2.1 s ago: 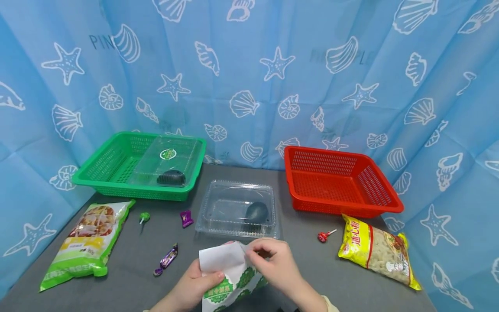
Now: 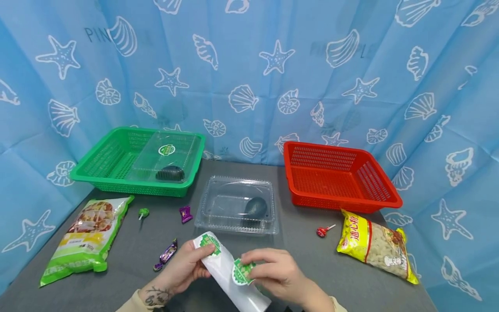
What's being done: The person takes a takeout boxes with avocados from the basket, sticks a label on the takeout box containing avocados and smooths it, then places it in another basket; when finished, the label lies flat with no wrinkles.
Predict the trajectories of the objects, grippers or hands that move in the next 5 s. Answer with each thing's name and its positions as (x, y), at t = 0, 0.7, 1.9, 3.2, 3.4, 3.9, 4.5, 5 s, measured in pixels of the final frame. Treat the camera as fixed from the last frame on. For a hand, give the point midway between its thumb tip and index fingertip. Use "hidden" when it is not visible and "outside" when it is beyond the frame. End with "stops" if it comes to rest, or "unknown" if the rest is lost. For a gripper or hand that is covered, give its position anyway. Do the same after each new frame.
sheet of green round labels: (229, 274) (256, 279) stops
round green label sticker: (242, 271) (243, 234) (240, 194) (240, 196) (240, 196) (240, 197) (238, 210) (239, 215)
clear takeout box with avocado: (236, 205) (236, 205) (236, 205) (236, 205) (236, 205) (239, 206) (236, 220) (238, 226)
left hand: (224, 250) (235, 224) (238, 193) (212, 193) (203, 196) (212, 208) (208, 230) (215, 221)
right hand: (253, 276) (257, 237) (251, 197) (292, 193) (317, 197) (278, 211) (274, 199) (311, 197)

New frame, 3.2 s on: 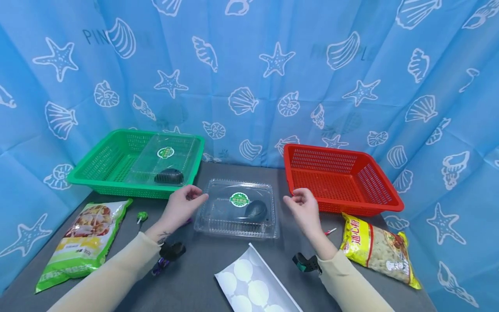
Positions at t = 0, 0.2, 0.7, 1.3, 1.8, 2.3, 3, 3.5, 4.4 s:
round green label sticker: (239, 199) (239, 199) (240, 201) (237, 213) (239, 218) (240, 219) (238, 218) (193, 160) (101, 136)
clear takeout box with avocado: (238, 209) (238, 209) (239, 209) (235, 225) (237, 230) (238, 230) (237, 231) (194, 173) (98, 150)
left hand: (211, 196) (202, 200) (212, 212) (208, 234) (214, 224) (212, 220) (211, 219) (161, 171) (65, 141)
right hand: (293, 196) (318, 200) (278, 215) (274, 202) (312, 200) (333, 197) stops

